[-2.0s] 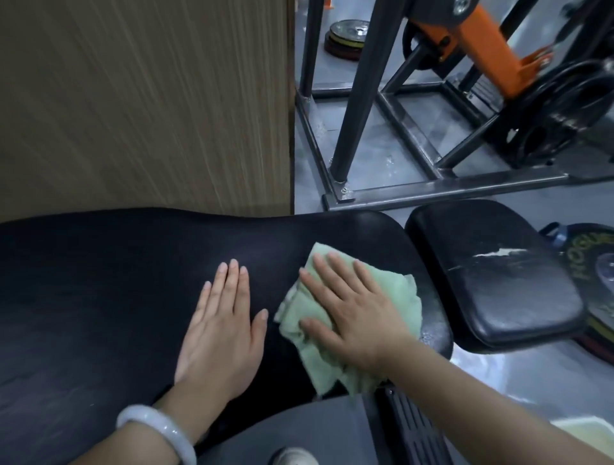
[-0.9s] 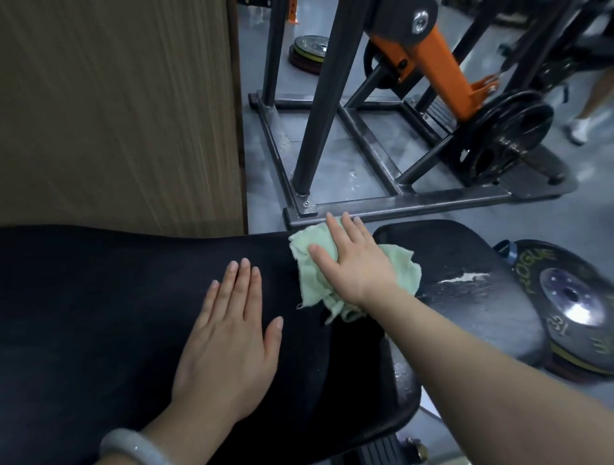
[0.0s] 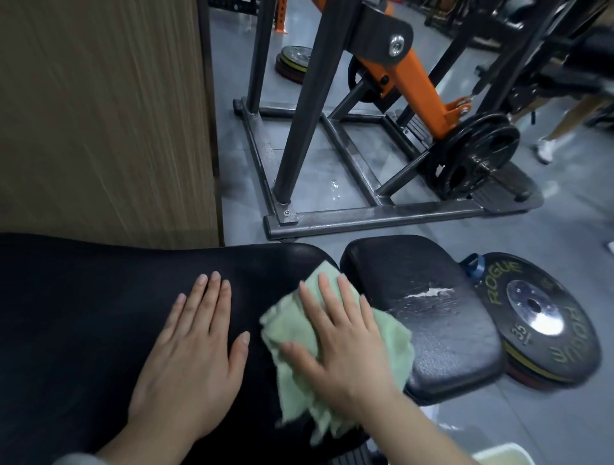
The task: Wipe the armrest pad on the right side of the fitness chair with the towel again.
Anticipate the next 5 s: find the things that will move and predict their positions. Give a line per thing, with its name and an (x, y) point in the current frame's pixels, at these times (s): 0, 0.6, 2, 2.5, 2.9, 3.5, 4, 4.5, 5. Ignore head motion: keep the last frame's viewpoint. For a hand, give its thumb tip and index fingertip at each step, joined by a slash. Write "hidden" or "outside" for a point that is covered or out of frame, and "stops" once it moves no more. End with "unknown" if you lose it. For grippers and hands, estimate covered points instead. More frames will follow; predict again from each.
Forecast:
light green towel: (336, 350) (413, 334) (389, 281) (377, 282) (390, 301) (385, 298) (395, 321) (402, 344) (409, 359)
right hand: (282, 334)/(297, 279) (385, 320)/(391, 273) (347, 242)/(348, 219) (325, 248)/(324, 219) (318, 288)/(324, 251) (297, 305)/(316, 247) (304, 351)/(316, 284) (312, 349)/(340, 288) (316, 376)/(340, 310)

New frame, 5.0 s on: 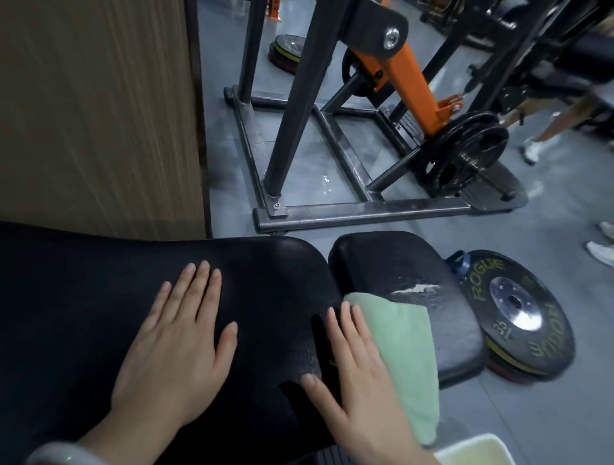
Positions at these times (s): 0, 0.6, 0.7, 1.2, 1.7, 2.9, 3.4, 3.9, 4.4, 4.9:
light green towel: (393, 355) (362, 273) (361, 272) (395, 358) (364, 285) (392, 364) (387, 338) (367, 288) (379, 292) (384, 283)
left hand: (230, 321)/(204, 279) (228, 319)/(204, 276) (229, 319)/(205, 276) (231, 319)/(207, 275) (231, 317)/(207, 273) (234, 317)/(210, 272) (251, 309)/(228, 278) (308, 288)/(300, 231) (302, 286)/(288, 257) (301, 285)/(289, 253)
right hand: (300, 371)/(326, 305) (279, 262)/(306, 221) (278, 260)/(306, 219) (301, 358)/(323, 303) (277, 275)/(302, 232) (301, 390)/(315, 316) (302, 341)/(311, 279) (307, 264)/(320, 220) (358, 272)/(345, 245) (362, 263)/(363, 226)

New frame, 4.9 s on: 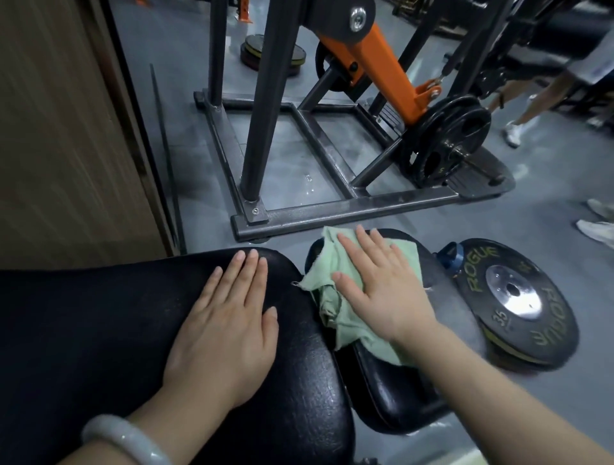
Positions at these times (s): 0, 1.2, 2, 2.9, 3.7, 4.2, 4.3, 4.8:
light green towel: (366, 292) (411, 376) (413, 380) (447, 363) (430, 391) (426, 389) (437, 391) (425, 390)
left hand: (268, 304)/(254, 267) (278, 308)/(263, 248) (281, 307)/(262, 250) (323, 359)/(291, 299) (312, 363)/(286, 306) (321, 351)/(290, 307) (326, 352)/(293, 305) (327, 351)/(293, 305)
right hand: (338, 272)/(338, 227) (411, 346)/(489, 374) (411, 339)/(477, 339) (421, 325)/(455, 286) (409, 378)/(424, 333) (405, 377)/(405, 336) (433, 379)/(423, 332) (403, 393)/(382, 343)

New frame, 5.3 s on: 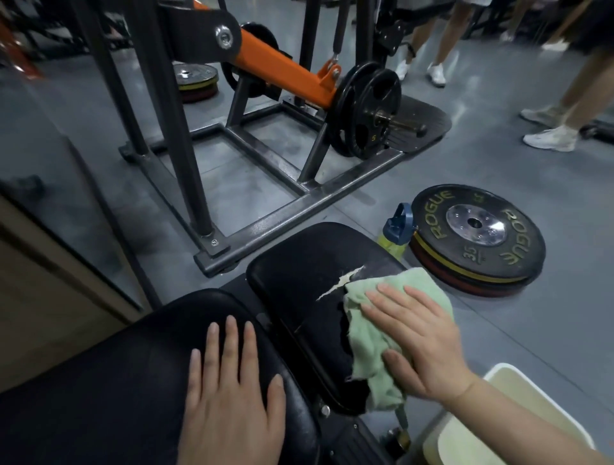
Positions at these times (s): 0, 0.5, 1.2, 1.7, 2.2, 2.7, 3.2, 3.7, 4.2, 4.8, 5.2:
light green towel: (393, 331) (394, 330) (387, 308) (390, 303) (375, 300) (357, 268) (377, 286) (382, 287) (353, 258) (358, 257) (379, 280)
left hand: (272, 364)/(244, 330) (279, 354)/(250, 328) (325, 315)/(309, 282) (327, 318)/(315, 264) (323, 313)/(309, 281) (323, 308)/(306, 283) (323, 309)/(308, 282) stops
right hand: (381, 336)/(361, 300) (390, 322)/(372, 286) (384, 313)/(360, 272) (372, 303)/(348, 264) (369, 314)/(339, 276) (328, 286)/(301, 250) (355, 302)/(331, 261) (365, 307)/(345, 255) (327, 263)/(309, 223) (322, 243)/(316, 210) (348, 271)/(344, 227)

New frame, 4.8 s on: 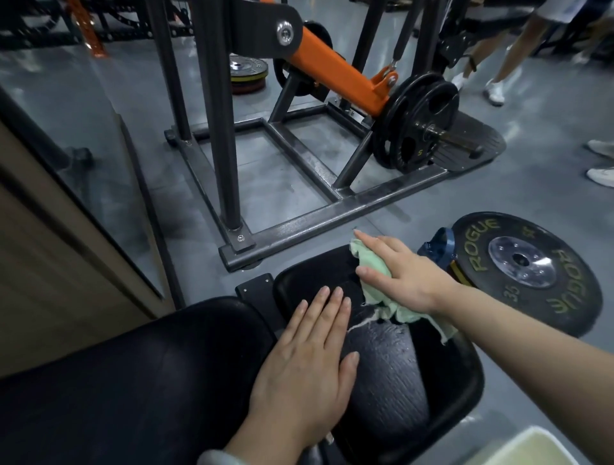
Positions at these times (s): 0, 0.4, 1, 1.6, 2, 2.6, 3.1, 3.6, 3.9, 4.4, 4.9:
light green towel: (395, 288) (420, 323) (429, 344) (361, 277) (326, 280) (343, 277) (351, 272) (327, 280) (340, 273) (346, 269) (311, 287)
left hand: (351, 344)/(338, 305) (352, 345)/(338, 304) (352, 341)/(336, 306) (359, 365)/(357, 320) (364, 363)/(375, 340) (363, 362)/(363, 320) (393, 267)/(396, 229) (350, 277)/(366, 236) (363, 273)/(373, 239) (368, 276)/(392, 242) (316, 307)/(341, 260)
right hand: (357, 266)/(354, 228) (385, 306)/(385, 253) (402, 328)/(403, 274) (322, 260)/(301, 248) (295, 307)/(266, 299) (383, 291)/(383, 260) (382, 303)/(395, 270) (369, 308)/(402, 283) stops

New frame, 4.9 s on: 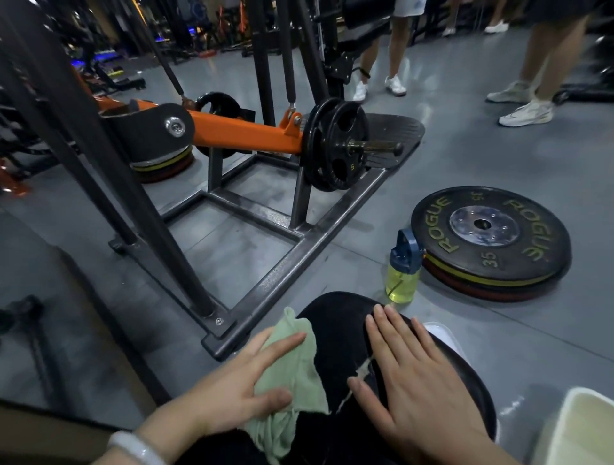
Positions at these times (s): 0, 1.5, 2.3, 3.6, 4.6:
light green towel: (283, 382) (306, 400) (340, 441) outside hidden
left hand: (295, 404)/(305, 333) (332, 370)/(302, 325) outside outside unknown
right hand: (352, 371)/(376, 327) (360, 365)/(362, 312) (274, 445)/(263, 366) outside outside

